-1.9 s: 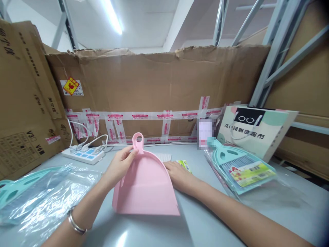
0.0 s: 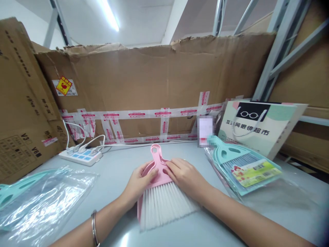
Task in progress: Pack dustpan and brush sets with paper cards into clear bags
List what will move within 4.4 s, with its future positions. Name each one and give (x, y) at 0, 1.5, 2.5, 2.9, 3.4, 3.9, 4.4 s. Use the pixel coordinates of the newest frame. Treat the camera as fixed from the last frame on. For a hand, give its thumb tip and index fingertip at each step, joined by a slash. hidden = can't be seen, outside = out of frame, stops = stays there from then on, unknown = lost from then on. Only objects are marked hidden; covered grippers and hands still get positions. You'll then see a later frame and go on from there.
pink dustpan: (160, 189) (167, 205) (163, 208) (163, 209) (163, 209) (163, 201) (165, 201)
pink brush with white bristles: (163, 187) (164, 196) (162, 200) (161, 200) (162, 200) (163, 192) (164, 193)
left hand: (160, 169)/(161, 161) (159, 167)/(159, 172) (160, 168)/(163, 168) (160, 168)/(162, 166) (161, 169)/(163, 168) (155, 170)/(155, 169) (155, 173)/(166, 162)
right hand: (166, 169)/(166, 170) (161, 165)/(158, 167) (157, 171)/(156, 173) (158, 171)/(154, 171) (157, 173)/(156, 173) (163, 164)/(161, 165) (163, 165)/(160, 166)

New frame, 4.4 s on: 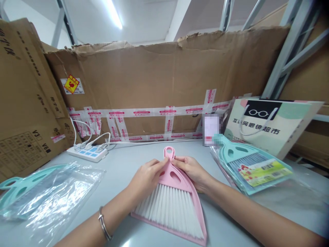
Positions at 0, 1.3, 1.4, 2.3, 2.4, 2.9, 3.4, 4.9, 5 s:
pink brush with white bristles: (170, 189) (165, 193) (165, 194) (165, 193) (165, 193) (165, 194) (168, 184) (164, 192) (164, 192)
left hand: (160, 170)/(171, 159) (165, 165)/(167, 167) (166, 166)/(167, 168) (166, 165)/(167, 166) (166, 166)/(167, 166) (165, 166)/(167, 166) (164, 169)/(168, 173) (166, 164)/(166, 164) (166, 164)/(166, 164)
right hand: (169, 161)/(166, 163) (164, 167)/(161, 167) (164, 167)/(161, 167) (165, 167)/(160, 166) (164, 167)/(160, 166) (164, 167)/(160, 167) (170, 159)/(168, 160) (164, 164)/(159, 164) (164, 164)/(159, 164)

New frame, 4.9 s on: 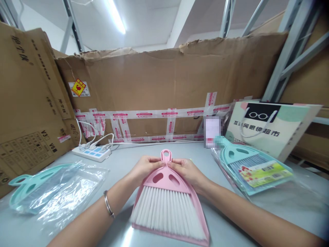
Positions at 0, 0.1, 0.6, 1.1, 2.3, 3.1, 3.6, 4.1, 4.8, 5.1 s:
pink dustpan: (169, 199) (169, 199) (169, 199) (169, 197) (162, 171) (165, 170) (158, 165) (159, 166) (159, 165) (165, 168)
pink brush with white bristles: (167, 190) (166, 190) (167, 190) (168, 190) (162, 167) (164, 166) (157, 161) (158, 161) (158, 160) (163, 162)
yellow-green paper card: hidden hidden hidden hidden (199, 185) (199, 185) (195, 175) (197, 178) (186, 174) (167, 170)
left hand: (169, 163)/(168, 164) (168, 164)/(168, 164) (166, 164)/(167, 165) (168, 163)/(168, 164) (160, 171)/(158, 151) (162, 168)/(159, 150) (155, 161)/(150, 149) (155, 161)/(150, 150) (157, 159)/(155, 156) (159, 154)/(161, 155)
right hand: (166, 163)/(161, 163) (166, 163)/(161, 164) (165, 165)/(161, 165) (166, 164)/(162, 164) (173, 166)/(169, 162) (170, 166)/(165, 158) (192, 175)/(192, 162) (187, 173)/(186, 161) (181, 159)/(186, 156) (168, 160)/(173, 161)

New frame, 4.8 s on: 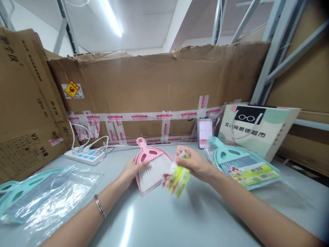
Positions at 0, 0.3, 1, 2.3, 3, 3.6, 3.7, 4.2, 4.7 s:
pink dustpan: (153, 167) (159, 171) (157, 166) (169, 161) (163, 182) (165, 168) (162, 172) (169, 159) (160, 165)
pink brush with white bristles: (152, 163) (158, 164) (155, 159) (166, 155) (159, 176) (161, 162) (160, 165) (166, 153) (158, 159)
yellow-green paper card: (178, 176) (161, 172) (160, 165) (174, 159) (168, 175) (167, 166) (164, 170) (172, 159) (161, 166)
clear plastic bag: (56, 200) (56, 200) (56, 200) (99, 185) (112, 168) (151, 154) (153, 161) (164, 155) (156, 161)
left hand: (151, 161)/(149, 158) (153, 156)/(155, 157) (154, 165)/(152, 157) (99, 189)/(111, 190) (116, 163)/(118, 166) (146, 165)/(149, 163) (148, 167)/(153, 164) (147, 160)/(135, 144) (154, 171)/(149, 162)
right hand: (173, 161)/(179, 158) (162, 162)/(167, 163) (176, 150)/(183, 149) (176, 158)/(177, 153) (171, 169)/(167, 164) (170, 164)/(170, 160) (167, 166)/(168, 162) (175, 159)/(177, 153) (174, 157)/(173, 158)

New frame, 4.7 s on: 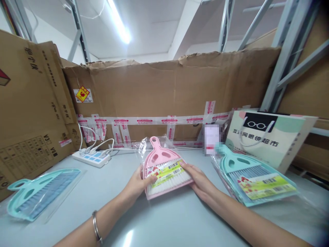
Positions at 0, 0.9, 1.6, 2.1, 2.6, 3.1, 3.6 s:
pink dustpan: (166, 171) (161, 165) (163, 167) (163, 169) (161, 175) (164, 176) (165, 175)
pink brush with white bristles: (163, 165) (161, 161) (162, 164) (162, 166) (160, 170) (163, 171) (164, 171)
yellow-green paper card: (167, 172) (161, 165) (164, 168) (163, 170) (163, 177) stops
clear plastic bag: (162, 167) (161, 164) (163, 168) (163, 173) (161, 176) (163, 176) (165, 176)
left hand: (159, 176)/(154, 166) (151, 173)/(151, 165) (153, 182)/(155, 175) (152, 186)/(158, 186) (145, 204)/(150, 201) (150, 188)/(145, 192) (149, 189)/(145, 174)
right hand: (179, 163)/(179, 164) (179, 172)/(175, 165) (178, 177)/(178, 169) (179, 198)/(178, 201) (181, 198)/(180, 204) (182, 186)/(187, 189) (184, 187)/(186, 181)

